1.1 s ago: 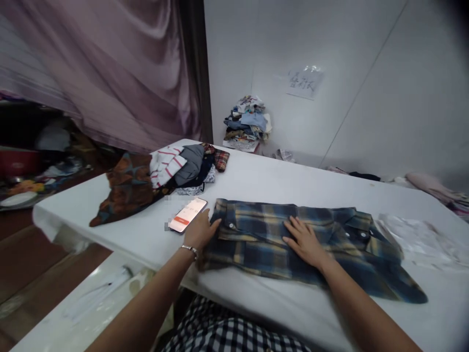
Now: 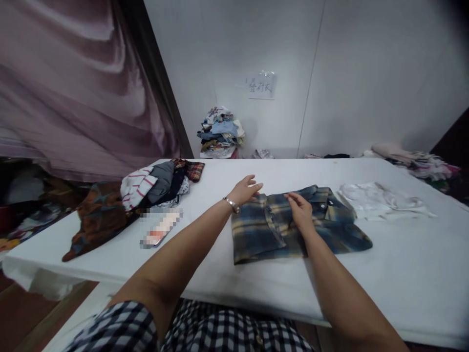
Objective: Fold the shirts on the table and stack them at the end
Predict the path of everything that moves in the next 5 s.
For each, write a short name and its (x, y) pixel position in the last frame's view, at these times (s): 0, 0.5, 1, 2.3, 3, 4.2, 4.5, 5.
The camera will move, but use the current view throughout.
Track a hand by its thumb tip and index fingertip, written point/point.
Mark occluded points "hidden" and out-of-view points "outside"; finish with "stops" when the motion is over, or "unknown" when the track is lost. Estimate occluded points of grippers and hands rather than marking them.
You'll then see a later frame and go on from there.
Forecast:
blue and yellow plaid shirt: (293, 227) (288, 222) (239, 231) (241, 231) (257, 227) (268, 223) stops
left hand: (260, 187)/(252, 180) (244, 211)/(240, 209) (199, 221)/(195, 221) (200, 222)/(196, 219) (228, 198)/(227, 190) (258, 234)/(253, 218) (259, 202)/(256, 190) (269, 198)/(271, 188)
right hand: (289, 197)/(286, 193) (263, 219)/(258, 214) (284, 211)/(280, 204) (207, 249)/(215, 229) (254, 214)/(247, 211) (291, 252)/(297, 248) (287, 253)/(285, 259) (272, 232)/(273, 241)

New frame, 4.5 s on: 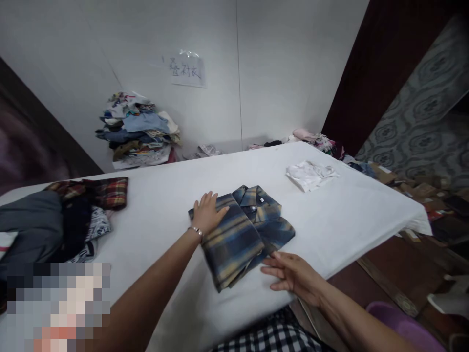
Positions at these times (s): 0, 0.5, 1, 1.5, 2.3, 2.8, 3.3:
blue and yellow plaid shirt: (242, 233) (242, 230) (230, 175) (234, 240) stops
left hand: (227, 208)/(219, 196) (235, 201)/(232, 189) (190, 195)/(174, 162) (195, 247)/(187, 237) (206, 235)/(201, 222) (217, 231)/(213, 215) (240, 265)/(234, 230)
right hand: (274, 252)/(271, 258) (253, 238)/(255, 245) (272, 194)/(268, 189) (279, 236)/(277, 216) (258, 218)/(254, 212) (251, 218)/(249, 202) (246, 235)/(239, 221)

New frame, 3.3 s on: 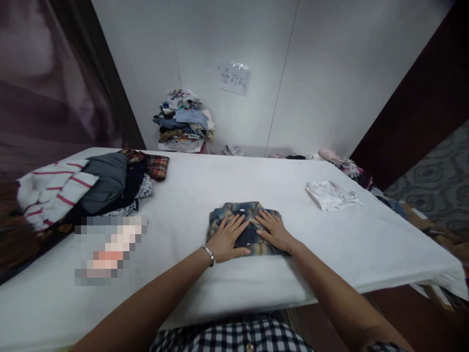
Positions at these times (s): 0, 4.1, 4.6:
blue and yellow plaid shirt: (247, 230) hidden (339, 194)
brown and blue patterned shirt: (15, 240) outside (202, 204)
left hand: (250, 253)/(250, 222) outside (233, 212)/(239, 190)
right hand: (259, 230)/(255, 217) (255, 245)/(250, 241) (276, 215)/(268, 206)

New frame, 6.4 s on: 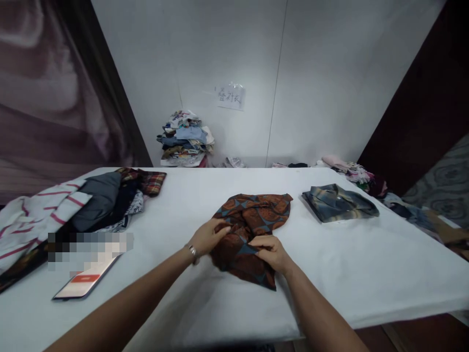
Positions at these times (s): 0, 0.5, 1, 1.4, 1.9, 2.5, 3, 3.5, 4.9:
brown and blue patterned shirt: (248, 235) (237, 245) (214, 253) (214, 252) (206, 241) (210, 242) (221, 240) (220, 242) (217, 236)
left hand: (229, 227)/(230, 224) (202, 256)/(210, 253) (176, 257)/(173, 242) (178, 250)/(180, 255) (146, 234)/(138, 227) (190, 207)/(192, 209) (171, 208)/(173, 209) (189, 268)/(189, 261) (166, 289)/(179, 274)
right hand: (254, 253)/(247, 251) (184, 347)/(168, 314) (249, 220)/(244, 210) (252, 190)/(252, 193) (234, 203)/(233, 201) (249, 246)/(246, 249) (283, 231)/(284, 229) unknown

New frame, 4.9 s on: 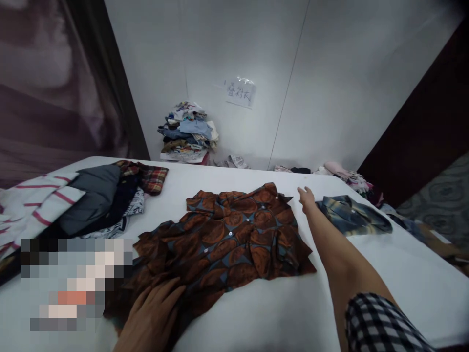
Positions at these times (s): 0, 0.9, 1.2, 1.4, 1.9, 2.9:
brown and blue patterned shirt: (227, 244) (232, 253) (232, 261) (237, 261) (217, 270) (233, 257)
left hand: (171, 307)/(185, 288) (175, 315)/(184, 310) (168, 327)/(180, 315) (169, 283)/(173, 268) (161, 233)/(166, 231) (208, 221)/(204, 211)

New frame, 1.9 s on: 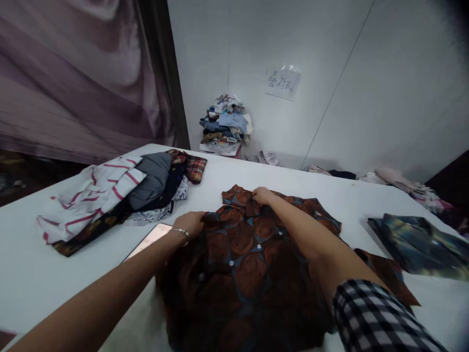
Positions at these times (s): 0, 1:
brown and blue patterned shirt: (249, 269) (263, 257)
left hand: (201, 221)/(204, 218) (242, 217)/(237, 205)
right hand: (248, 188)/(249, 187) (345, 204)/(348, 206)

